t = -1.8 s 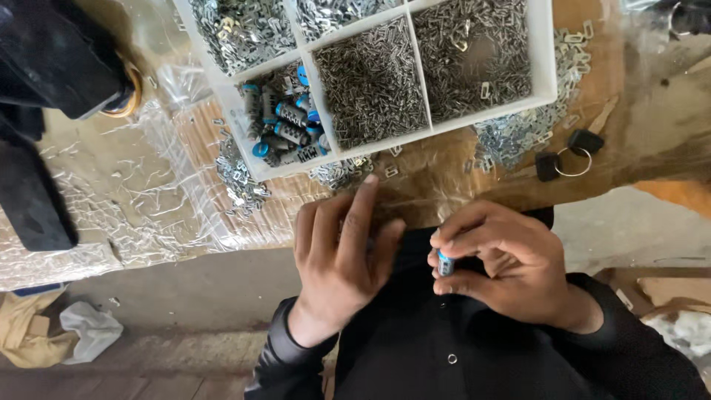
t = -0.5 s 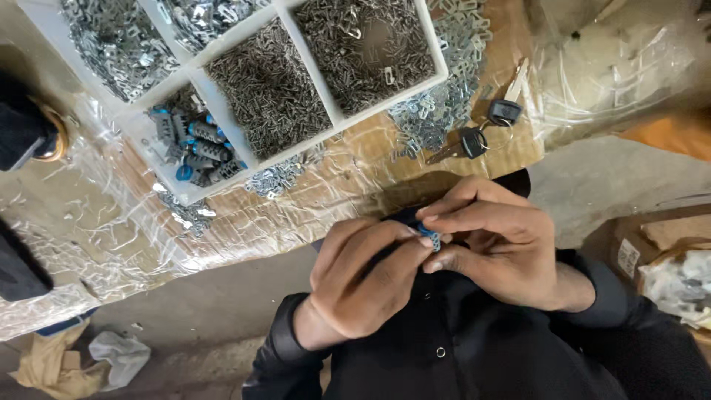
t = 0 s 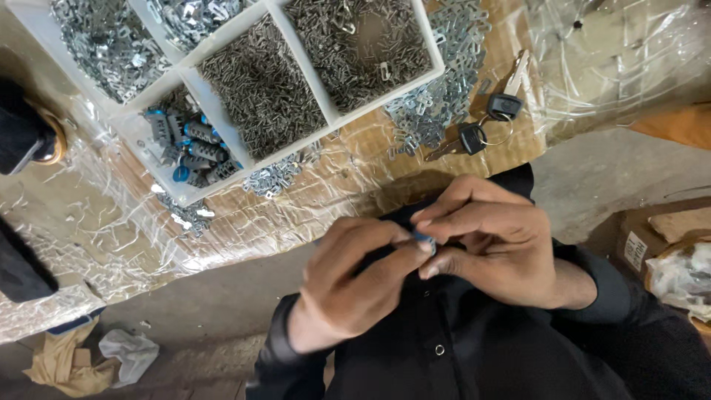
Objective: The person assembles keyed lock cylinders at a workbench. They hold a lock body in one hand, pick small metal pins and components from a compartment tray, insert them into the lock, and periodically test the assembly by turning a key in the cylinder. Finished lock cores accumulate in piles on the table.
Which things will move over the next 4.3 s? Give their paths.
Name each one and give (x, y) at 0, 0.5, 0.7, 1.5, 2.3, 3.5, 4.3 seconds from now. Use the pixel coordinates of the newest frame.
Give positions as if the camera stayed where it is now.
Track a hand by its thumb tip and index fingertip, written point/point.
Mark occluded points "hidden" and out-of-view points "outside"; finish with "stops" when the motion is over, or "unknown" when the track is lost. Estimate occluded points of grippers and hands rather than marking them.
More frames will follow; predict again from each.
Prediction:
grey lock core with blue cap: (425, 242) (461, 245) (434, 247) (431, 240) (440, 248) (430, 258) (403, 243)
left hand: (410, 255)/(411, 252) (383, 217)/(378, 204) (362, 240)/(359, 239) (422, 242)/(411, 240) (368, 233)/(367, 227) (364, 219)/(347, 201) (381, 258)/(373, 258)
right hand: (435, 257)/(428, 228) (462, 263)/(458, 226) (442, 264)/(435, 229) (437, 259)/(434, 227) (445, 268)/(443, 226) (435, 280)/(422, 233) (411, 267)/(403, 219)

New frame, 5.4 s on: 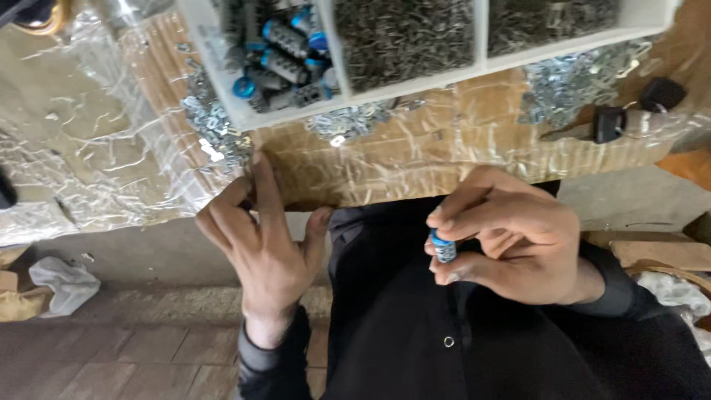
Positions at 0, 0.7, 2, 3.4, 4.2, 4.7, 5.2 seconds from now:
grey lock core with blue cap: (443, 247) (487, 233) (476, 281) (496, 261) (446, 194) (422, 181) (610, 256)
pair of black-headed keys on a ring: (635, 113) (635, 113) (635, 113) (635, 113) (253, 157) (328, 193) (513, 308)
left hand: (322, 209)/(254, 168) (446, 242)/(451, 238) (475, 285)/(464, 251) (476, 260)/(487, 199) (357, 174)/(342, 152) (364, 179)/(353, 169) (514, 269)/(514, 281)
right hand: (450, 275)/(447, 234) (491, 252)/(495, 213) (480, 298)/(476, 265) (517, 296)/(499, 244) (473, 205)/(466, 184) (451, 181)/(439, 167) (616, 237)/(639, 252)

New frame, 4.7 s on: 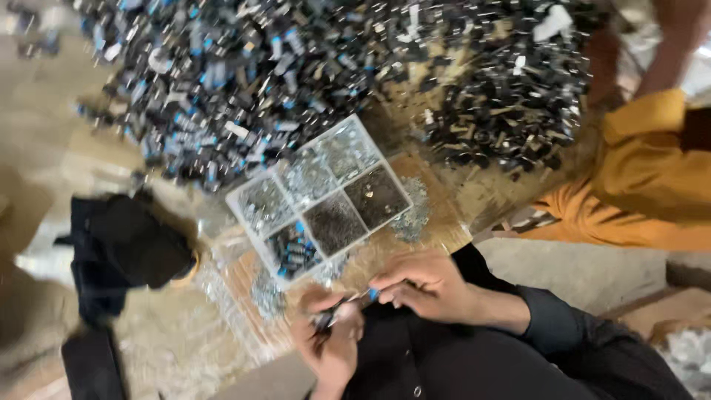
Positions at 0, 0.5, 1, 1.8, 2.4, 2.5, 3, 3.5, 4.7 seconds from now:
grey lock core with blue cap: (374, 293) (442, 286) hidden hidden hidden hidden hidden hidden hidden
grey lock core with blue cap: hidden hidden hidden (368, 193) (360, 210) (359, 205) (354, 211) (352, 217) (353, 222)
pair of black-headed keys on a ring: (331, 314) (409, 316) hidden hidden hidden hidden hidden hidden hidden
left hand: (349, 306)/(341, 301) (417, 308)/(410, 308) (283, 270)/(272, 253) (339, 223)/(330, 227) (344, 222)/(336, 221) (349, 225)/(338, 227) (339, 223)/(334, 220) (343, 219)/(339, 219) (343, 233)/(339, 230)
right hand: (389, 289)/(379, 283) (444, 279)/(443, 278) (390, 294)/(381, 264) (367, 196)/(359, 183) (362, 208)/(356, 195) (363, 206)/(355, 191) (358, 225)/(353, 197) (356, 225)/(356, 212) (355, 229)/(357, 215)

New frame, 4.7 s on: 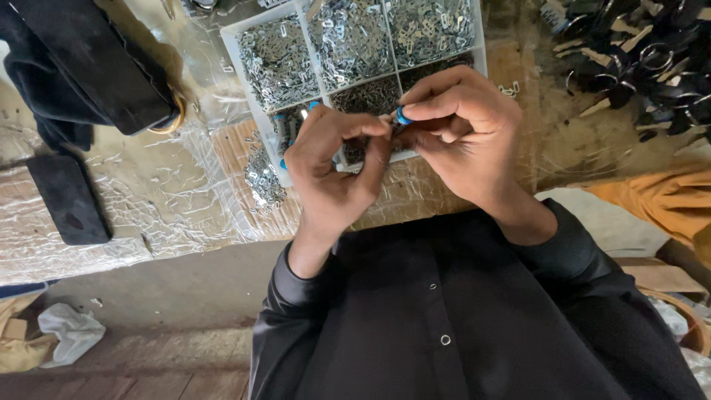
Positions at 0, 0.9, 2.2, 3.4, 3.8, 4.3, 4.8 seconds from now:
grey lock core with blue cap: (400, 119) (397, 123) (395, 130) (394, 135) (393, 123) (401, 113) (400, 120)
left hand: (382, 132)/(378, 128) (378, 125)/(361, 118) (373, 133)/(351, 124) (378, 137)/(356, 139) (375, 130)/(363, 121) (379, 120)/(360, 108) (377, 122)/(365, 112)
right hand: (399, 128)/(411, 112) (392, 136)/(405, 107) (390, 144)/(402, 115) (384, 149)/(395, 124) (387, 143)/(395, 110) (396, 130)/(410, 98) (393, 132)/(408, 108)

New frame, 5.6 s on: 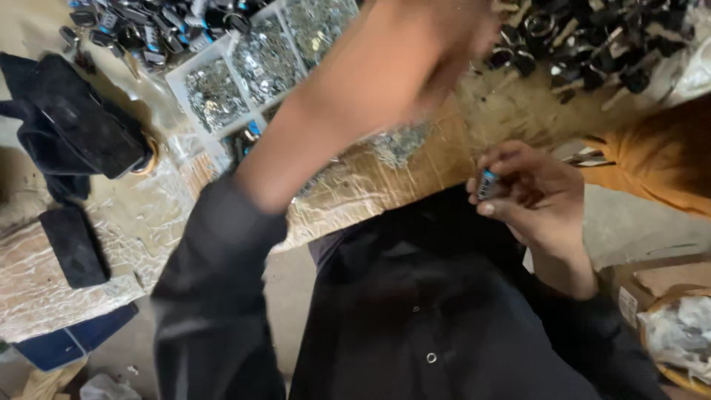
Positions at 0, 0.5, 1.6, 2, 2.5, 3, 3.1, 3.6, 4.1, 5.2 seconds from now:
grey lock core with blue cap: (487, 186) (476, 221) (491, 188) (409, 255) (366, 271) (375, 260) (377, 263) (416, 251) (408, 260) (422, 248)
left hand: (444, 87)/(451, 79) (427, 51)/(410, 49) (366, 240)/(356, 229) (324, 257)/(315, 242) (290, 243)/(250, 222) (309, 261)/(303, 261) (314, 260)/(310, 261) (400, 250)/(396, 242) (402, 255)/(381, 228) (372, 247)/(369, 236)
right hand: (479, 208)/(493, 173) (474, 238)/(487, 213) (481, 215)/(489, 165) (415, 272)/(407, 241) (371, 285)/(358, 259) (380, 279)/(371, 251) (382, 280)/(375, 252) (423, 263)/(417, 236) (420, 273)/(408, 249) (429, 264)/(422, 235)

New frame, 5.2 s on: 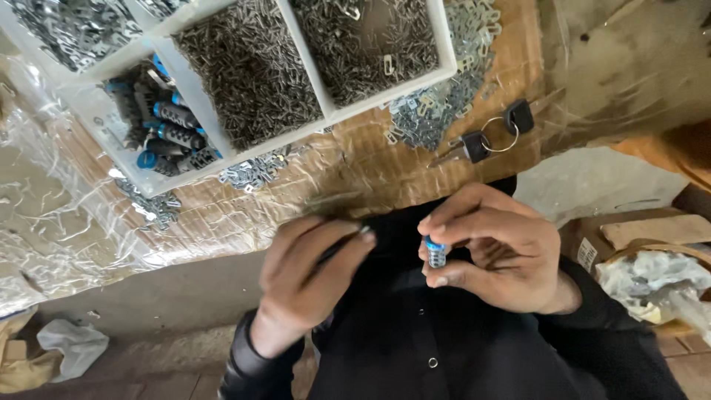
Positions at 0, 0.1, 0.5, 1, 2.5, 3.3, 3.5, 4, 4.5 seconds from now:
grey lock core with blue cap: (435, 252) (430, 245) (412, 242) hidden (442, 257) (402, 250) (399, 254) (464, 250) (396, 267)
left hand: (363, 244)/(361, 234) (353, 255)/(346, 257) (400, 259)/(399, 251) (393, 286)/(401, 268) (376, 214)/(342, 178) (394, 270)/(380, 264) (398, 282)/(395, 263) (393, 212)/(392, 203) (389, 271)/(375, 271)
right hand: (443, 274)/(437, 236) (431, 266)/(430, 224) (423, 267)/(414, 229) (415, 299)/(405, 271) (445, 276)/(438, 232) (412, 272)/(403, 235) (415, 283)/(402, 252) (460, 271)/(463, 228) (405, 284)/(398, 241)

